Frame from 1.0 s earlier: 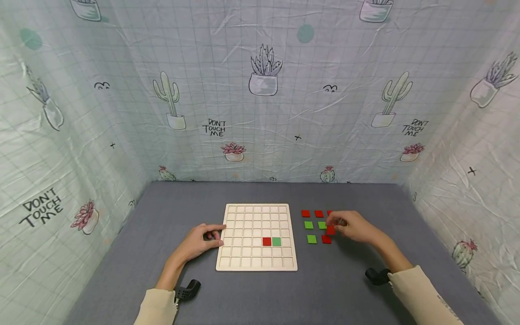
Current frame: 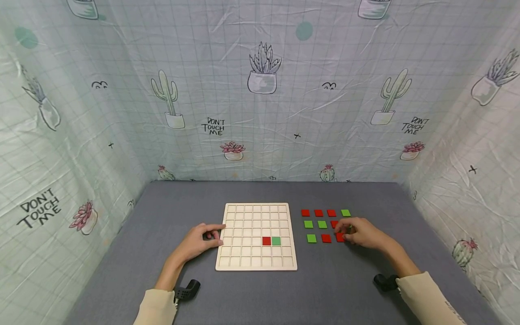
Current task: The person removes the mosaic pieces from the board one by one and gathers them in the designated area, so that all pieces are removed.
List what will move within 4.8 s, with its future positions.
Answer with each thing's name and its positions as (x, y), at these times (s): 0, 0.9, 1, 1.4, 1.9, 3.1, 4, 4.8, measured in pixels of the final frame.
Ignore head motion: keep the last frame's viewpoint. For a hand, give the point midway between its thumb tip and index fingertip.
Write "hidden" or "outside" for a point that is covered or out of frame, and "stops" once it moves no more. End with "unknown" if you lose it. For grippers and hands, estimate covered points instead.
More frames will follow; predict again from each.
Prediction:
right hand: (338, 236) (337, 237) (337, 238) (337, 239) (332, 233) (268, 233) (263, 243) (264, 242)

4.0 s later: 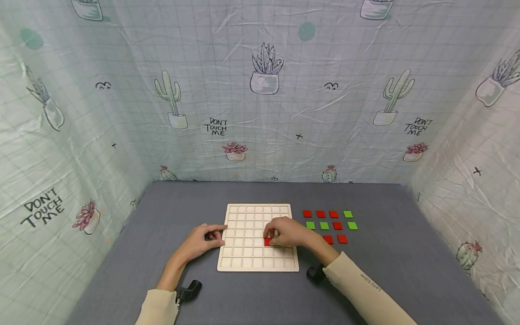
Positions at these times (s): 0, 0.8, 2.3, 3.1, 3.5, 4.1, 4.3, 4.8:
red square tile: (268, 242) (268, 241) (268, 241) (282, 233) (294, 231) (315, 229) (324, 228) (344, 229)
right hand: (265, 244) (266, 243) (265, 241) (280, 231) (292, 230) (314, 226) (323, 226) (343, 226)

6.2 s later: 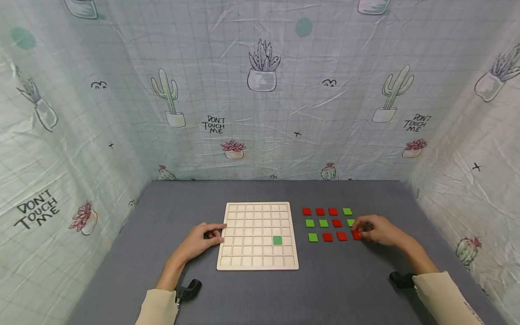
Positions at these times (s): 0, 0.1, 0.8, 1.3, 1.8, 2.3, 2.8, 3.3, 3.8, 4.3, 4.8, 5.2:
right hand: (355, 235) (355, 235) (352, 238) (353, 236) (333, 224) (301, 223) (280, 234) (275, 242) (275, 242) (275, 241) (274, 238) (282, 235)

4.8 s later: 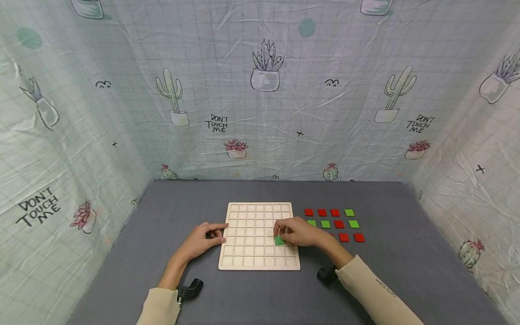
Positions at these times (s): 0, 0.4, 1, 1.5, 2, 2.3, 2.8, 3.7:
darker green square tile: (279, 240) (287, 238) (314, 244) (318, 250) stops
right hand: (276, 238) (284, 235) (311, 241) (316, 249) (316, 250) (315, 250) (314, 252) (328, 236)

